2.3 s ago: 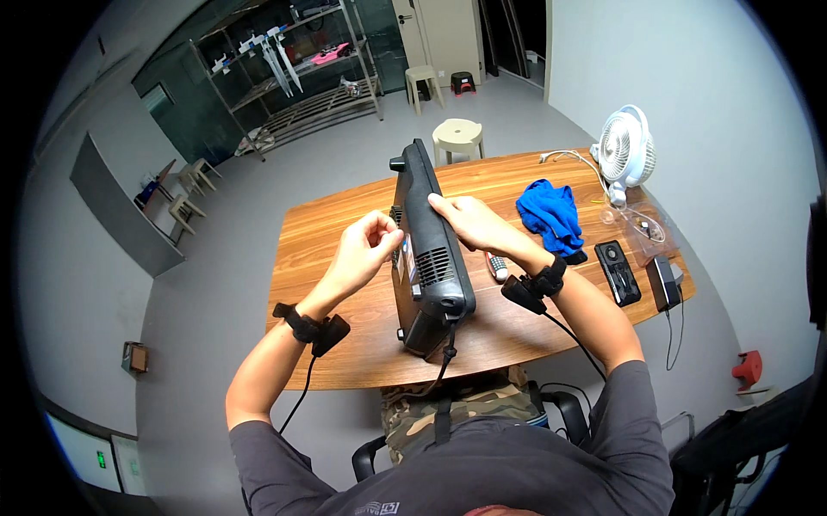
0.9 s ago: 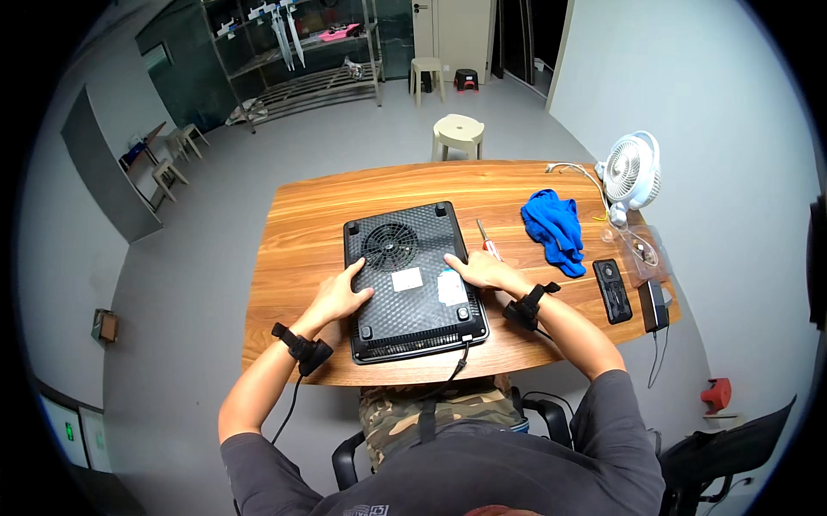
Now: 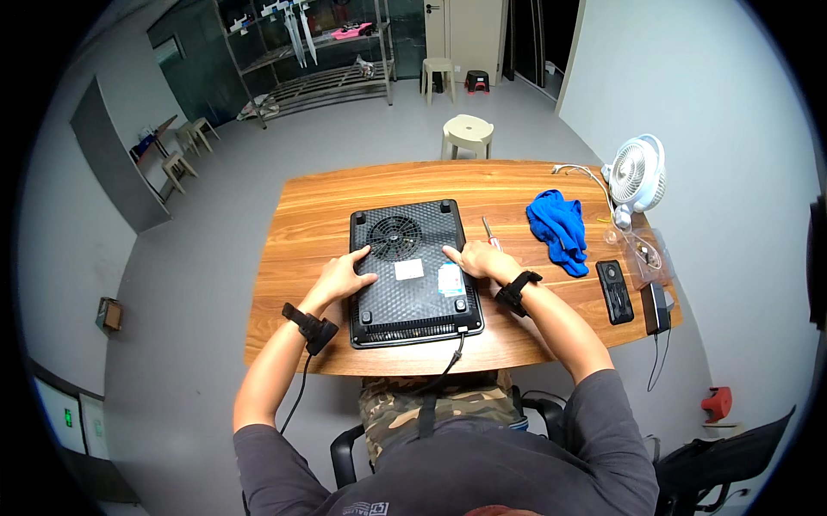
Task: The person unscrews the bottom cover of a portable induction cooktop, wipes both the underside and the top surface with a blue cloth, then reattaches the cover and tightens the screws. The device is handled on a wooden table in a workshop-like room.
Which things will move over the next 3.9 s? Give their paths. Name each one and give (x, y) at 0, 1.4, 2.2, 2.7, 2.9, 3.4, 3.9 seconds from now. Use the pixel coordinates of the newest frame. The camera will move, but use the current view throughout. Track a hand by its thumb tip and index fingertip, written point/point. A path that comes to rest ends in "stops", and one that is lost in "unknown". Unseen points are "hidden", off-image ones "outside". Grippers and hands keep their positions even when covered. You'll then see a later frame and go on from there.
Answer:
red and white screwdriver: (492, 239) (492, 239) (494, 240) (469, 253) (476, 269) (496, 283) (492, 291)
left hand: (377, 279)/(367, 248) (382, 279)/(371, 248) (377, 281)/(368, 249) (426, 270)/(431, 246) (462, 286)/(464, 272) (488, 308)/(480, 303) (485, 311)/(480, 307)
right hand: (443, 247)/(469, 263) (449, 254)/(474, 261) (497, 256)/(506, 243) (491, 259)/(485, 248) (490, 272)/(488, 261) (496, 299)/(491, 275) (494, 306)/(486, 282)

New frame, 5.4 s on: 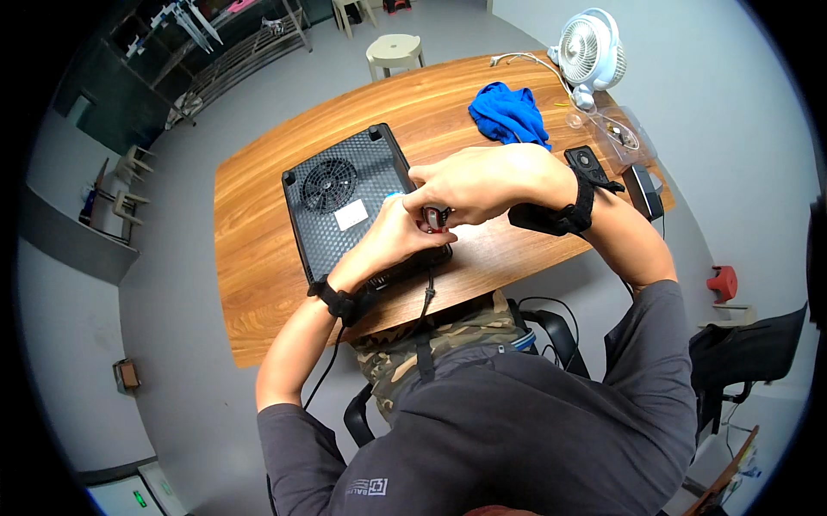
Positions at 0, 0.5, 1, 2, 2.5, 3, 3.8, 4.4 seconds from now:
right hand: (443, 233)/(423, 207) (443, 231)/(427, 215) (434, 218)/(432, 198) (436, 229)/(429, 207) (451, 225)/(430, 218) (448, 230)/(426, 221) (436, 233)/(430, 203) (444, 230)/(436, 200)

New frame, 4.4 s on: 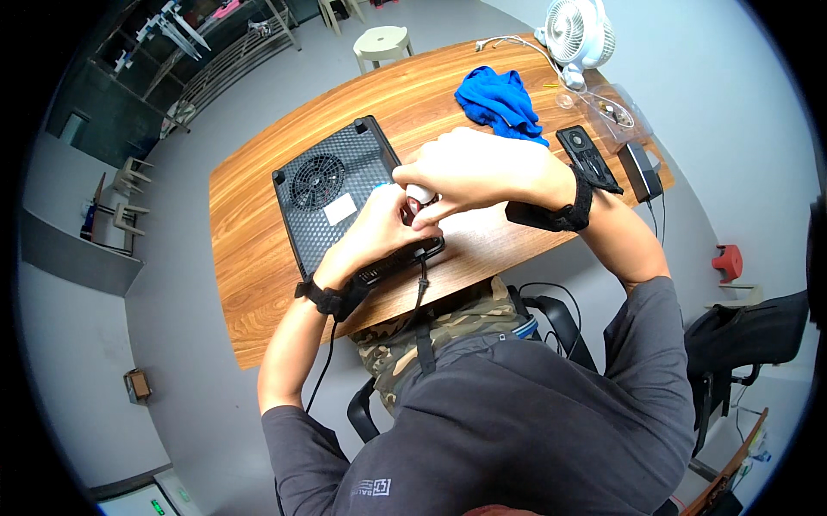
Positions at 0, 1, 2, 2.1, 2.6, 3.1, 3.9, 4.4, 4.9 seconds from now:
red and white screwdriver: (417, 200) (427, 196) (402, 176) (377, 185) (292, 254) (278, 279) (285, 282) (290, 284) (292, 280)
left hand: (435, 232)/(420, 211) (435, 229)/(427, 211) (384, 226)/(384, 213) (338, 231)/(339, 221) (271, 300)/(268, 301) (266, 301)/(262, 300) (314, 299)/(307, 290) stops
right hand: (430, 218)/(421, 189) (435, 217)/(428, 188) (409, 173)/(410, 145) (389, 174)/(384, 148) (298, 250)/(288, 226) (279, 282)/(279, 253) (277, 310)/(278, 276) (281, 313)/(283, 278) (283, 310)/(284, 273)

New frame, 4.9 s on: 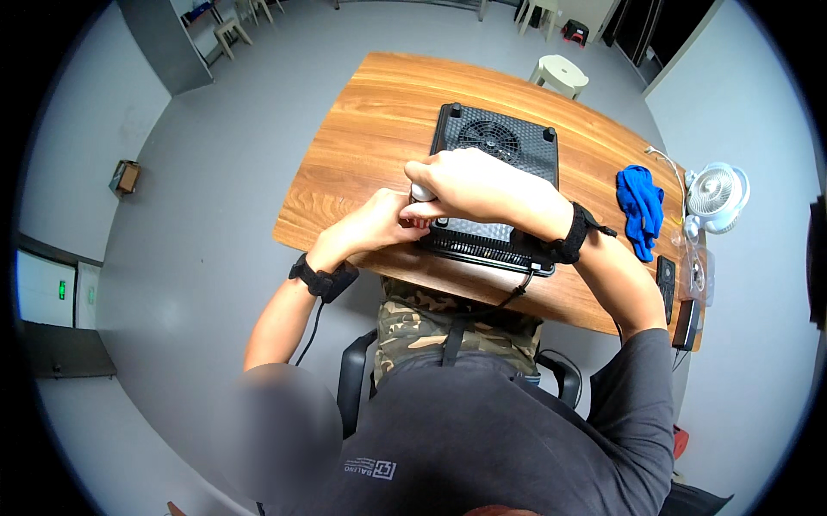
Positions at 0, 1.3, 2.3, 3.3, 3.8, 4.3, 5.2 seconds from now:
red and white screwdriver: (421, 199) (419, 215) (419, 210) (417, 218) (411, 222) (418, 224) (419, 229)
left hand: (421, 231)/(419, 219) (426, 231)/(417, 209) (434, 234)/(424, 211) (426, 243)/(419, 222) (424, 248)/(418, 224) (425, 249)/(418, 231) (430, 255)/(419, 234)
right hand: (408, 217)/(431, 187) (422, 217)/(429, 194) (419, 228)/(425, 189) (415, 238)/(416, 205) (416, 244)/(413, 210) (416, 246)/(420, 212) (421, 248)/(426, 219)

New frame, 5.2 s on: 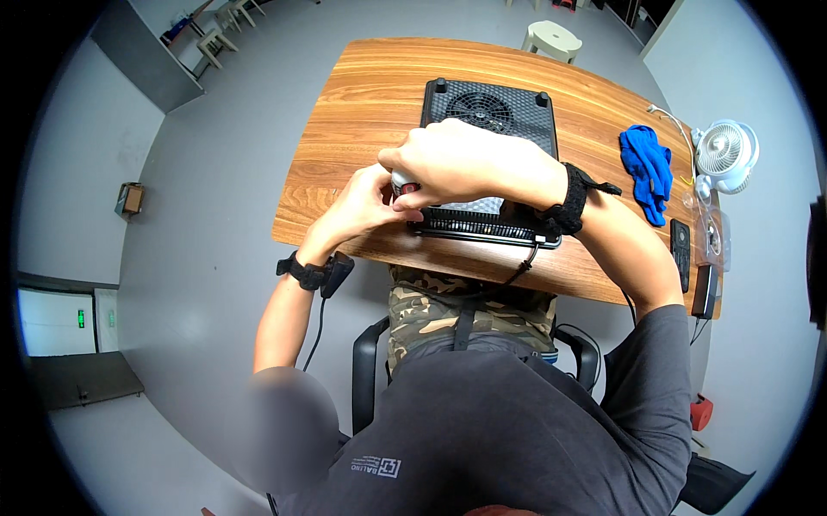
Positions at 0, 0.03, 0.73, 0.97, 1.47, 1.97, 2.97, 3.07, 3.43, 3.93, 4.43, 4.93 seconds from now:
red and white screwdriver: (404, 186) (405, 186) (405, 186) (409, 187) (412, 185) (413, 188) (415, 187) (415, 189) (415, 187) (434, 129) (544, 46) (561, 58)
left hand: (419, 217)/(407, 196) (419, 217)/(407, 196) (420, 219)/(409, 200) (421, 217)/(409, 197) (423, 214)/(410, 194) (426, 215)/(415, 196) (424, 220)/(417, 197) (422, 215)/(416, 193) (422, 212)/(412, 189) (446, 165)/(438, 141) (543, 75)/(541, 69) (560, 76)/(556, 71)
right hand: (406, 201)/(410, 171) (405, 202)/(410, 171) (403, 204)/(406, 176) (406, 202)/(405, 170) (409, 203)/(409, 171) (417, 204)/(416, 174) (422, 211)/(422, 181) (419, 213)/(425, 187) (419, 208)/(424, 186) (427, 151)/(446, 125) (528, 46)/(553, 47) (551, 49)/(567, 54)

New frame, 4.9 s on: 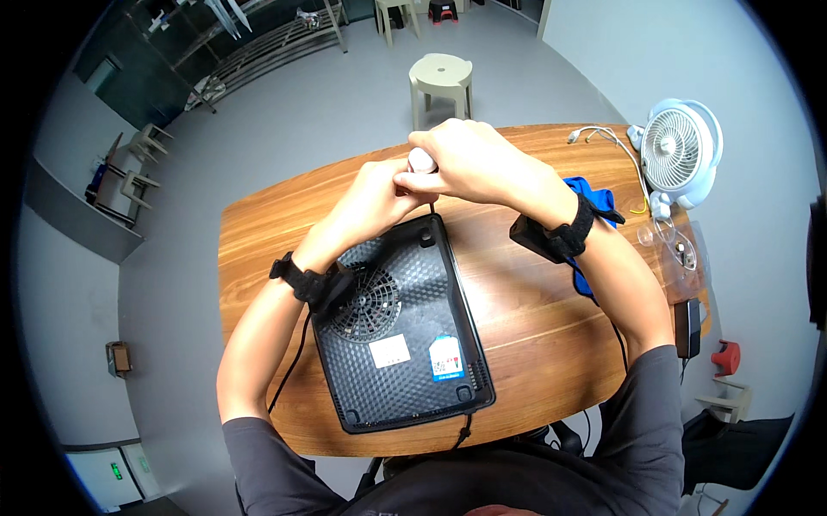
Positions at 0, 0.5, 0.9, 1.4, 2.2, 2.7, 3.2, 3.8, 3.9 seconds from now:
red and white screwdriver: (423, 170) (418, 173) (412, 183) (404, 187) (406, 186) (417, 186) (415, 185) (416, 182) (414, 176)
left hand: (431, 195)/(425, 185) (426, 202)/(420, 189) (425, 204)/(411, 190) (422, 209)/(413, 197) (427, 213)/(417, 198) (431, 208)/(422, 196) (431, 206)/(412, 192) stops
right hand: (399, 180)/(429, 160) (402, 186)/(426, 167) (409, 194)/(422, 172) (396, 203)/(419, 174) (402, 196)/(409, 173) (423, 192)/(423, 169) (424, 196)/(417, 171) (428, 195)/(414, 169) (427, 185)/(420, 159)

